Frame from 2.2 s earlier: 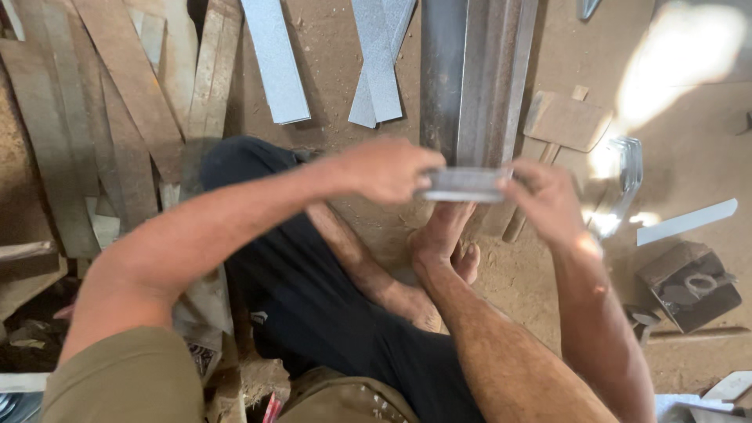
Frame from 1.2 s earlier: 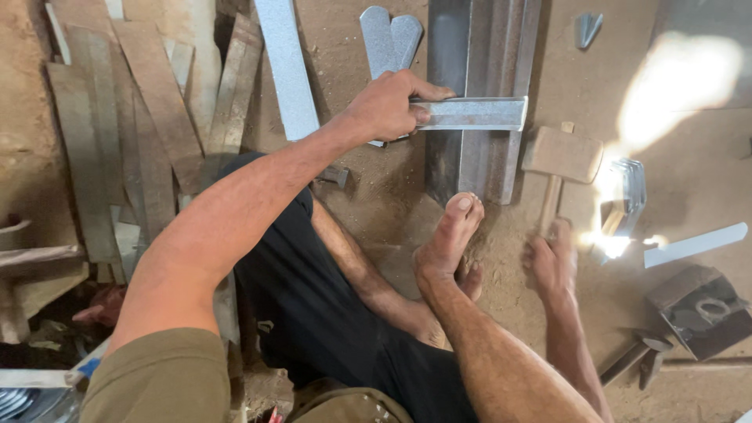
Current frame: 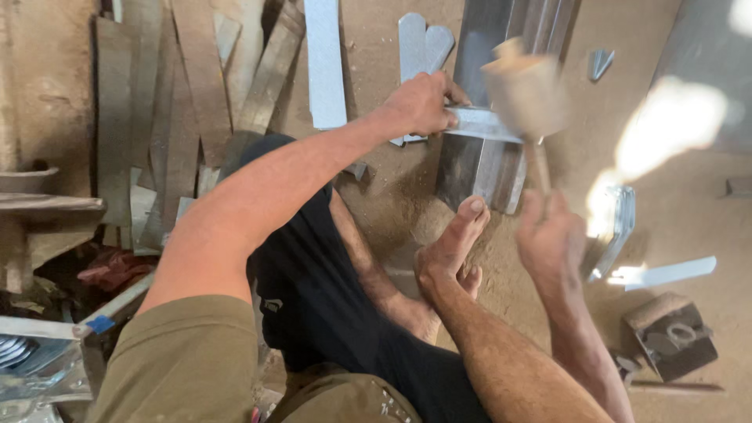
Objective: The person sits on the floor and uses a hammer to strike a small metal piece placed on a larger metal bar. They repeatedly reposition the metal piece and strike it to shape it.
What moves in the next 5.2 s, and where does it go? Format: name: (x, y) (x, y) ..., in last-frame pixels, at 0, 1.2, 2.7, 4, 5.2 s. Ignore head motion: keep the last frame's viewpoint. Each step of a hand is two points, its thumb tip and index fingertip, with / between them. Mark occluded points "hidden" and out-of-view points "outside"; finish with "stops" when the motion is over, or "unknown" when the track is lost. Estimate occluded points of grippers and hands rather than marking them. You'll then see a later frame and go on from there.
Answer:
wooden mallet: (528, 112) (739, 239) (573, 166) stops
metal strip with folded edges: (472, 122) (486, 124) (526, 249) hidden hidden
pair of round-ended metal strips: (419, 65) (419, 65) (419, 65) (457, 107) (476, 144)
left hand: (450, 123)/(467, 111) (457, 123)/(467, 112) (478, 254)/(496, 248) (467, 104)/(466, 81) (479, 117)/(477, 67)
right hand: (541, 197)/(538, 208) (634, 255)/(597, 255) (539, 244)/(541, 236) (476, 211)/(491, 192) (482, 187)/(487, 171)

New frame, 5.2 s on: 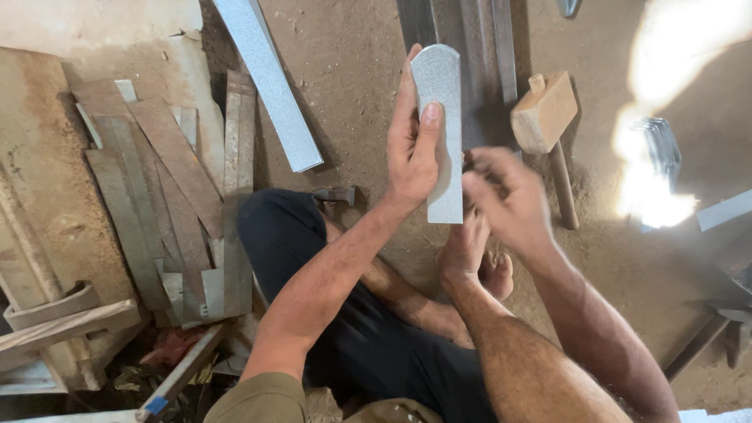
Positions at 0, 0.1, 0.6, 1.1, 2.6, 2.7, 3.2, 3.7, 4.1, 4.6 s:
wooden mallet: (549, 129) (549, 129) (549, 129) (549, 129) (684, 304) (688, 341) (541, 170) (581, 138) (512, 79) (614, 46)
pair of round-ended metal strips: (442, 134) (443, 136) (431, 133) (435, 108) (439, 106) (441, 107) (444, 103) (450, 128) stops
left hand: (432, 108)/(414, 56) (434, 110)/(416, 58) (416, 103)/(395, 55) (423, 83)/(400, 46) (448, 144)/(424, 87) (450, 143)/(426, 86) (451, 149)/(427, 94) (453, 110)/(429, 78) (442, 87)/(438, 96) (445, 86)/(441, 88)
right hand: (465, 176)/(468, 156) (474, 171)/(471, 162) (531, 139)/(527, 130) (476, 173)/(478, 157) (488, 214)/(478, 229) (468, 204)/(460, 222) (563, 238)/(553, 248) (558, 192)/(548, 198) (529, 154)/(514, 176) (586, 158)/(572, 167)

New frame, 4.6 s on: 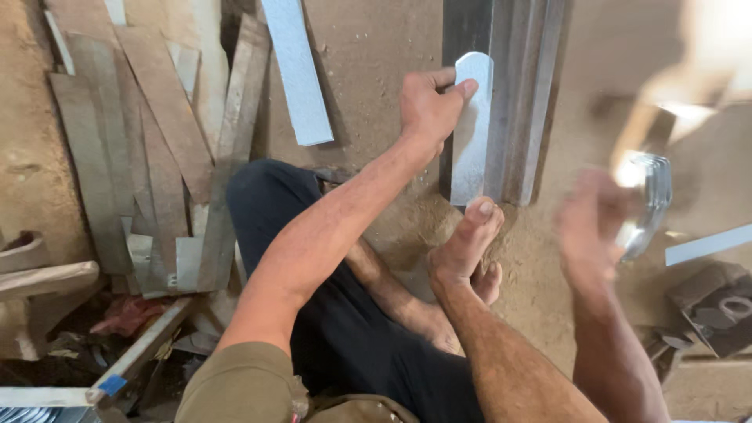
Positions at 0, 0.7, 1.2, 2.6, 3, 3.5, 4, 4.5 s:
wooden mallet: (658, 82) (681, 291) (655, 202) (679, 197) (675, 261) (567, 150) (569, 171) (601, 180)
pair of round-ended metal strips: (472, 129) (472, 132) (471, 131) (470, 130) (466, 114) (465, 107) (467, 105) (522, 211)
left hand: (473, 85)/(466, 86) (473, 87)/(472, 81) (474, 86)/(464, 94) (475, 84)/(471, 90) (467, 147)/(463, 136) (467, 134)/(463, 118) (472, 128)/(469, 106) (495, 194)/(503, 154)
right hand: (597, 185)/(579, 190) (639, 274)/(609, 252) (541, 259)/(534, 251) (586, 181)/(562, 188) (689, 259)/(628, 254) (573, 226)/(552, 242) (528, 235)/(550, 228) (492, 199)/(510, 194)

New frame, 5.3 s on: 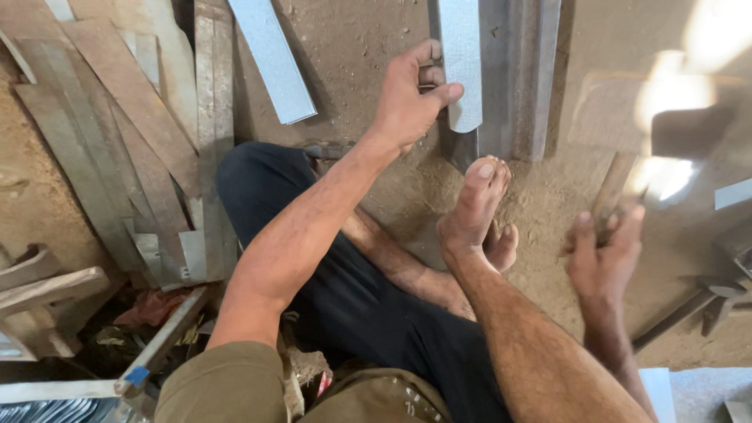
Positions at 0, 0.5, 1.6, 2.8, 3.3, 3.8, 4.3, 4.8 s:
wooden mallet: (640, 132) (610, 165) (581, 8) (586, 151) (720, 152) outside (699, 8) (576, 64)
pair of round-ended metal strips: (462, 53) (466, 51) (478, 81) (482, 81) (481, 82) (480, 83) (477, 82) (464, 41)
left hand: (460, 89)/(461, 61) (463, 90)/(466, 64) (472, 27)/(467, 31) (474, 30)/(470, 28) (475, 27)/(473, 17) (473, 26)/(470, 21) (472, 51)/(471, 42) (468, 63)/(465, 40)
right hand: (582, 209)/(586, 209) (577, 210)/(571, 208) (575, 127)/(558, 148) (474, 186)/(484, 178) (485, 180)/(487, 189) (600, 153)/(588, 160) (628, 124)/(589, 152) (553, 159)/(544, 175)

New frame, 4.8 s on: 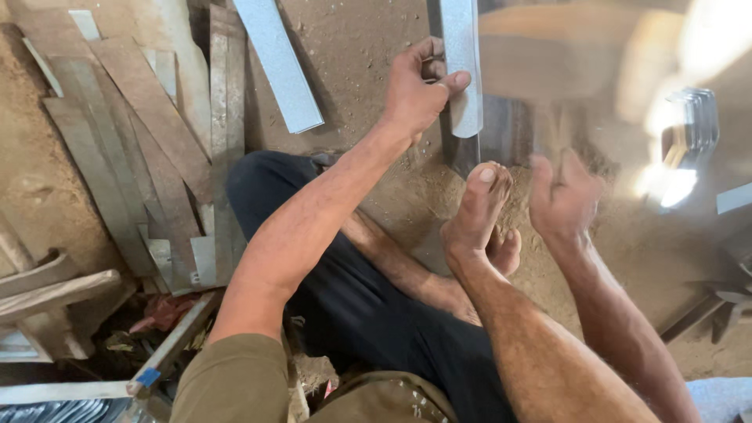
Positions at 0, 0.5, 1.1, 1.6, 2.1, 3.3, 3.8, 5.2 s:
wooden mallet: (570, 76) (716, 246) (628, 86) (585, 84) (585, 84) (597, 114) (560, 92) (740, 295)
pair of round-ended metal strips: (462, 56) (466, 61) (480, 43) (485, 158) outside (467, 10) (468, 76) (476, 74)
left hand: (466, 76)/(463, 55) (469, 75)/(465, 59) (476, 75)/(467, 63) (504, 176)/(505, 125) outside outside (467, 77)/(457, 54) (470, 4)/(454, 10)
right hand: (551, 166)/(542, 182) (617, 243)/(579, 230) (581, 178)/(591, 178) (458, 153)/(463, 112) (561, 166)/(580, 156) (548, 198)/(535, 206) (557, 194)/(547, 197) (674, 246)/(649, 234)

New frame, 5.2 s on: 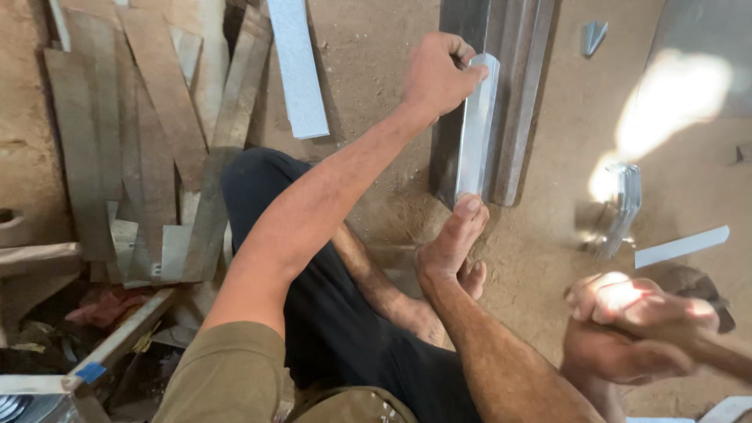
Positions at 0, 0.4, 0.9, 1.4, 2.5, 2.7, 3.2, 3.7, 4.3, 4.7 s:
wooden mallet: (717, 352) (692, 340) (675, 238) (680, 240) (613, 218) (613, 218) (587, 217) (557, 152) (670, 302) (688, 318)
pair of round-ended metal strips: (477, 129) (476, 130) (476, 127) (474, 126) (500, 210) (510, 170) (396, 141) (415, 131) stops
left hand: (482, 70)/(467, 71) (482, 71)/(468, 69) (478, 73)/(459, 73) (479, 111)/(462, 99) (495, 196)/(499, 190) (520, 162)/(530, 160) (408, 138)/(416, 125) (430, 129)/(465, 106) stops
right hand: (647, 305)/(625, 293) (583, 258)/(567, 257) (580, 261)/(555, 270) (607, 285)/(579, 297) (464, 185)/(482, 163) (459, 173)/(468, 154) (536, 251)/(562, 251) (530, 230)/(520, 221) (534, 235)/(529, 236) (576, 254)/(574, 244)

